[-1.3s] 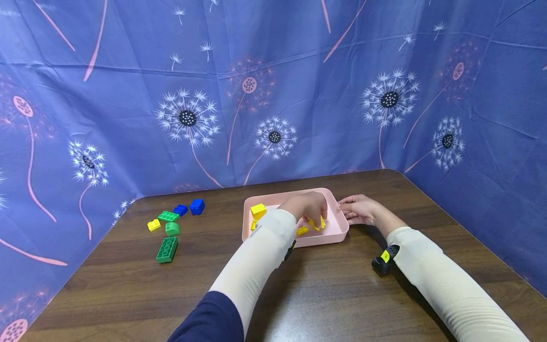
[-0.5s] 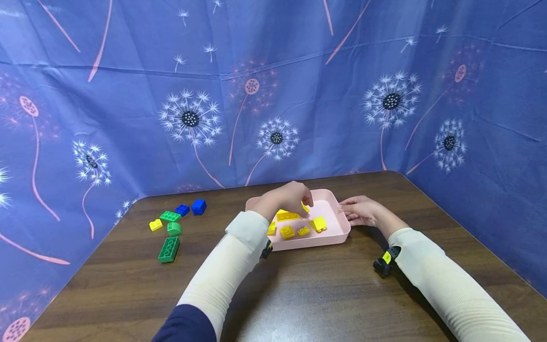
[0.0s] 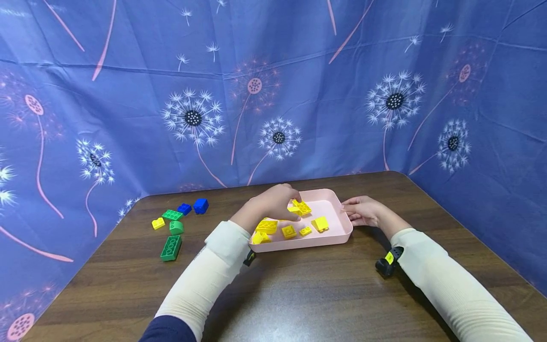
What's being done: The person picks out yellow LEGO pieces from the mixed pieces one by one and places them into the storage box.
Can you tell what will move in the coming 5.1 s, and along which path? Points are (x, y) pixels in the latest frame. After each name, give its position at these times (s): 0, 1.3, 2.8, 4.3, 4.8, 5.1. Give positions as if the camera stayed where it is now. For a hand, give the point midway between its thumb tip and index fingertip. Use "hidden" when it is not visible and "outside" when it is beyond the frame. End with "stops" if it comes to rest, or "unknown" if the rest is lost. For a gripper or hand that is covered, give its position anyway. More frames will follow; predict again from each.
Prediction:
left hand: (305, 213) (260, 217) (205, 216) (163, 220) (162, 228) (160, 233)

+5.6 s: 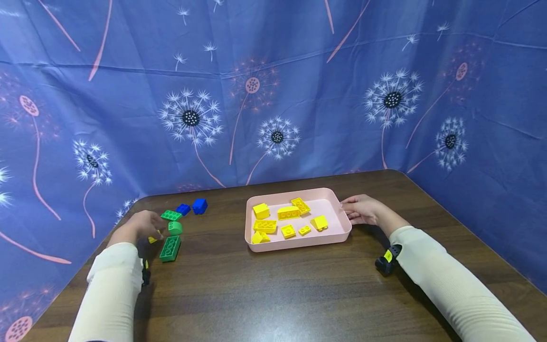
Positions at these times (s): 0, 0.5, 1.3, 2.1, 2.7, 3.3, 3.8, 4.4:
small yellow LEGO brick: (154, 237) (154, 240) (150, 232) (176, 216) (200, 214) (222, 211) (235, 207) (257, 197)
left hand: (162, 233) (162, 239) (155, 231) (182, 222) (206, 219) (228, 216) (243, 212) (265, 202)

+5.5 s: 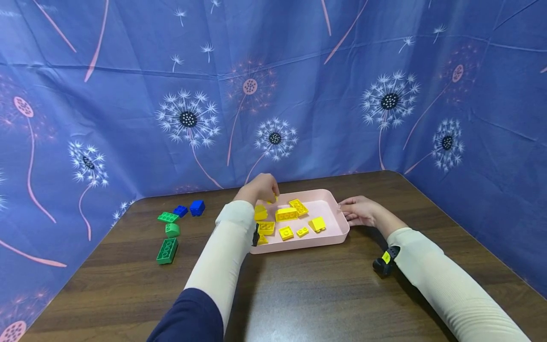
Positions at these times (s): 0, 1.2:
small yellow LEGO brick: (271, 199) (271, 211)

